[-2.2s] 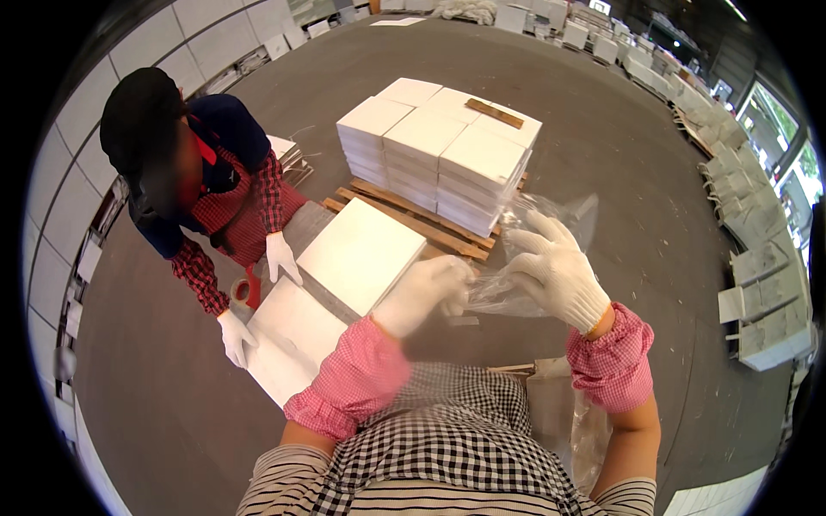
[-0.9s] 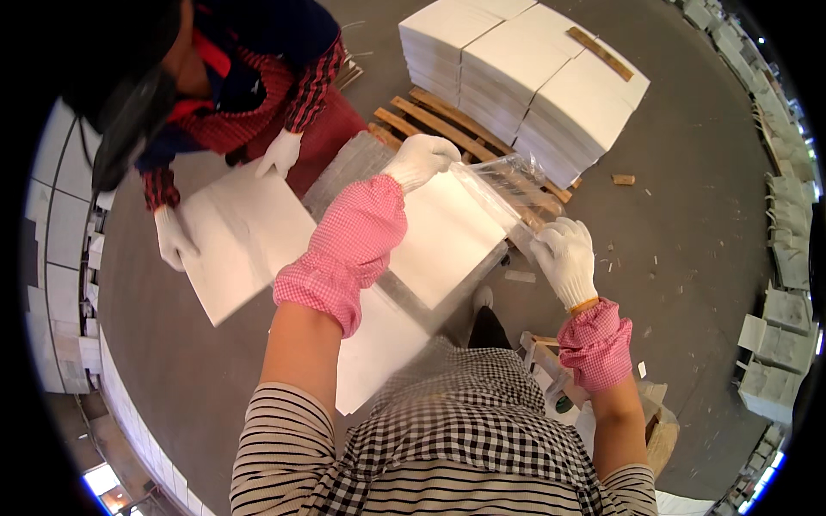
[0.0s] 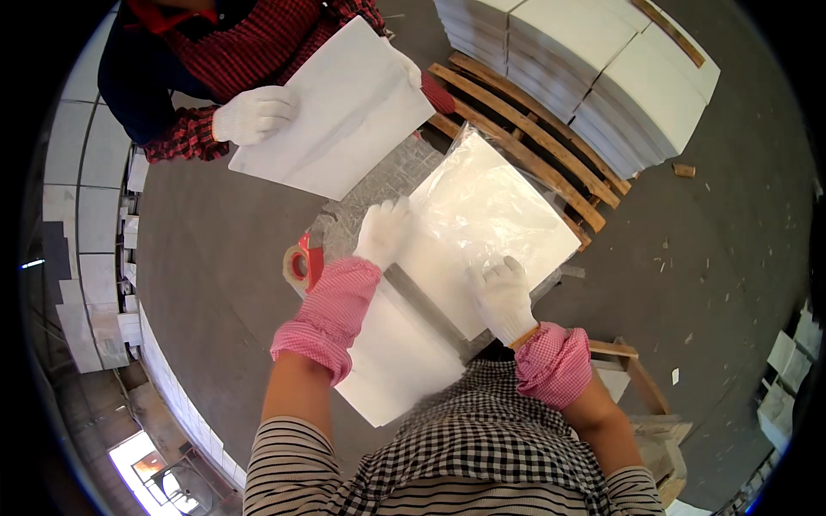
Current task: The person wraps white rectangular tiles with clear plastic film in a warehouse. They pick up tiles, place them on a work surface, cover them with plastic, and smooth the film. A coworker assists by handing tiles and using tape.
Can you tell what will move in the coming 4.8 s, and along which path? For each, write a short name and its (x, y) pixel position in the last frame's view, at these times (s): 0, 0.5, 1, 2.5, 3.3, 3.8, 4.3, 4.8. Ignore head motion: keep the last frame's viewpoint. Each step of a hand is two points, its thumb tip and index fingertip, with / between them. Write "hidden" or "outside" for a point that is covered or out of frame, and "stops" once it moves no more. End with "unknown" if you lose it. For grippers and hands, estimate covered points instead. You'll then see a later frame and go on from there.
clear plastic sheet: (480, 213) (499, 159) (484, 230) (478, 222) (490, 244) hidden hidden hidden
left hand: (403, 218)/(403, 215) (424, 151)/(430, 149) (395, 232)/(396, 228) (423, 249)/(405, 229) (433, 255)/(408, 237) (417, 266)/(404, 230) (375, 283)/(356, 276) (561, 439)/(550, 425)
right hand: (482, 287)/(477, 275) (517, 213)/(512, 196) (464, 302)/(461, 287) (420, 250)/(413, 229) (535, 230)/(548, 202) (579, 242)/(591, 226) (579, 373)/(583, 352) (627, 511)/(640, 505)

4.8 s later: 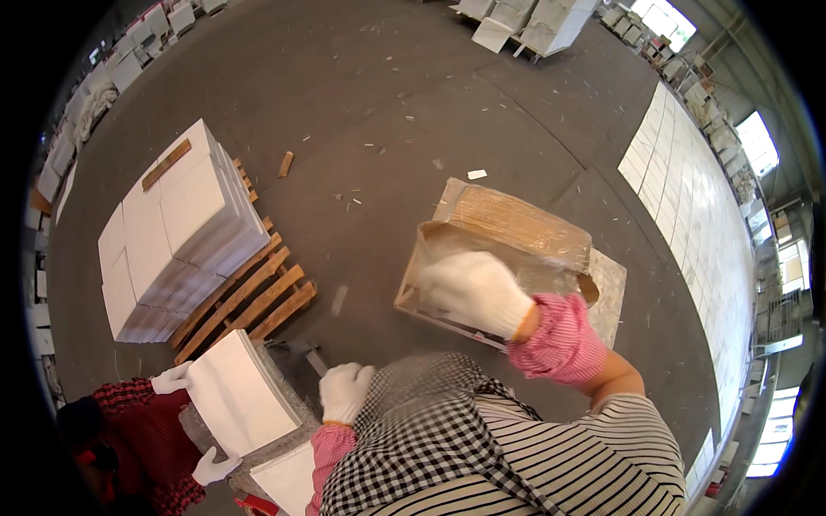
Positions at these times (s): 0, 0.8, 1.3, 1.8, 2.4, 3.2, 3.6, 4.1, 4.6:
clear plastic sheet: hidden hidden (526, 280) (429, 262) (426, 278) (342, 277) (290, 301) (226, 330) (179, 321)
left hand: (369, 370)/(362, 376) (513, 257)/(505, 261) (527, 259)/(523, 267) (388, 252)/(396, 254) (382, 288)/(391, 278) (323, 307)/(323, 299) (297, 324)/(303, 303) (224, 351)/(229, 342) (185, 376)/(187, 378)
right hand: (435, 299)/(429, 281) (563, 280)/(565, 278) (570, 277)/(564, 252) (521, 302)/(521, 302) (431, 217)/(389, 166) (260, 206)/(252, 193) (220, 271)/(208, 265) (184, 300)/(189, 304) (198, 328)/(194, 326)

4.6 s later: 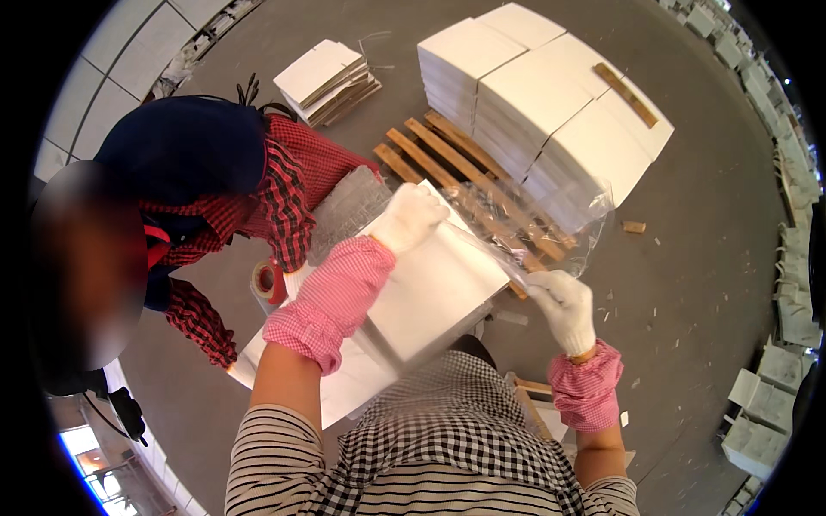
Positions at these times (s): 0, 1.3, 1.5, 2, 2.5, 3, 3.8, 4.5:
clear plastic sheet: (523, 232) (415, 268) (416, 269) (416, 264) (419, 280) (419, 285) (412, 281) (440, 304)
left hand: (436, 218)/(434, 222) (373, 278)/(348, 267) (386, 272)/(345, 267) (389, 268)/(348, 265) (384, 270)/(343, 267) (382, 268)/(342, 267) (386, 270)/(344, 264) (376, 288)/(358, 260)
right hand: (530, 290)/(530, 281) (405, 353)/(396, 343) (401, 352)/(395, 342) (336, 288)/(338, 267) (477, 292)/(492, 287) (493, 286)/(500, 289) (459, 291)/(482, 263) (473, 300)/(500, 270)

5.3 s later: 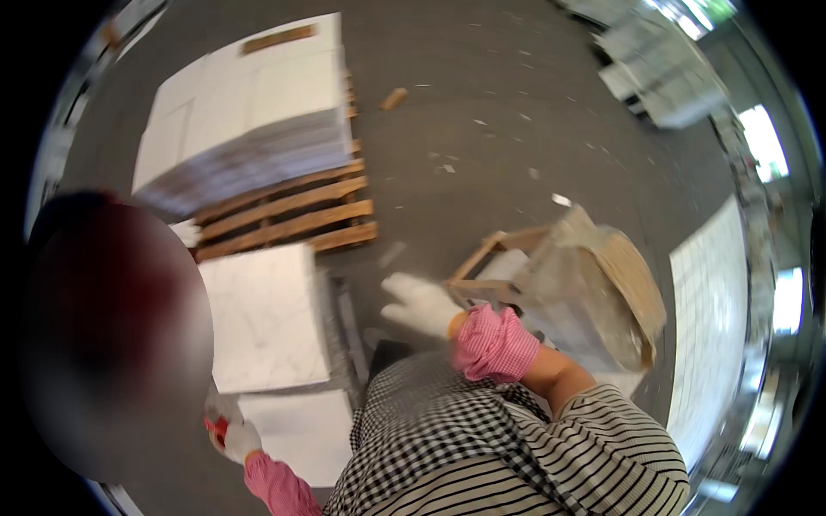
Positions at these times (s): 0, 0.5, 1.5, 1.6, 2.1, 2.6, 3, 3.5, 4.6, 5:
clear plastic sheet: hidden hidden (630, 333) (629, 335) (612, 334) (584, 297) (535, 289) (516, 240) (362, 241) (279, 273)
left hand: (251, 414)/(242, 420) (493, 376)/(475, 374) (610, 342)/(597, 348) (610, 343)/(598, 350) (611, 349)/(604, 351) (586, 317)/(579, 331) (545, 326)/(546, 340) (542, 331)/(530, 329) (321, 307)/(329, 304) (248, 311)/(253, 314)
right hand: (388, 312)/(387, 283) (605, 337)/(603, 322) (631, 384)/(634, 378) (624, 389)/(628, 382) (610, 366)/(621, 334) (601, 316)/(602, 311) (563, 320)/(558, 314) (658, 359)/(660, 347) (481, 299)/(476, 296) (353, 314)/(338, 313)

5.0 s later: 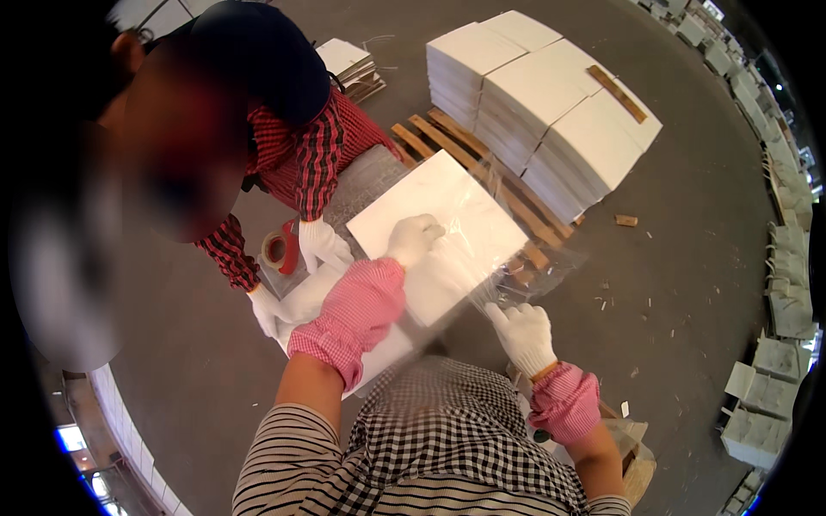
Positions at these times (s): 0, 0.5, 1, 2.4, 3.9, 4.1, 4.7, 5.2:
clear plastic sheet: (497, 245) (449, 193) (449, 194) (435, 173) (428, 256) (448, 280) (420, 204) (398, 144)
left hand: (442, 232)/(439, 236) (399, 211)/(392, 213) (394, 201)/(389, 189) (424, 241)/(395, 211) (421, 292)/(386, 251) (409, 279)/(392, 244) (374, 260)/(363, 225) (332, 252)/(317, 246)
right hand: (505, 326)/(499, 313) (424, 298)/(420, 285) (415, 305)/(407, 289) (446, 219)/(459, 187) (498, 234)/(513, 206) (501, 236)/(514, 216) (535, 257)/(536, 242) (544, 319)/(545, 310)

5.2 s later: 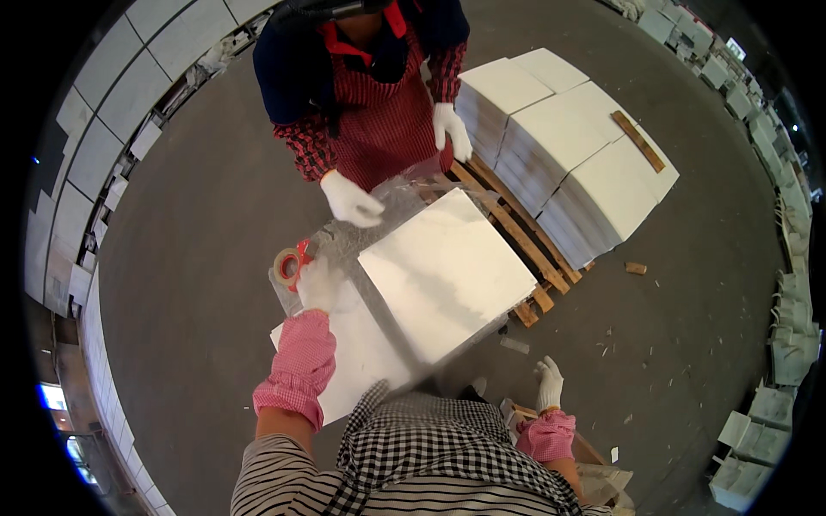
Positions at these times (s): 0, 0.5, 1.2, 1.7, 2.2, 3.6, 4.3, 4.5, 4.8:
clear plastic sheet: (439, 183) (439, 183) (427, 182) (441, 183) (474, 177) (674, 125) (618, 167) (564, 203) (476, 240)
left hand: (341, 275)/(327, 267) (388, 293)/(366, 276) (397, 328)/(369, 317) (451, 234)/(442, 202) (430, 176)/(426, 182) (573, 218)/(559, 222) (485, 204)/(480, 205) (458, 225)/(455, 223) (409, 249)/(405, 245)
right hand: (541, 363)/(544, 354) (533, 251)/(543, 242) (466, 207)/(464, 204) (480, 208)/(478, 204) (513, 210)/(510, 202) (622, 175)/(626, 128) (595, 255)/(604, 250) (529, 297)/(531, 296) (461, 317)/(462, 315)

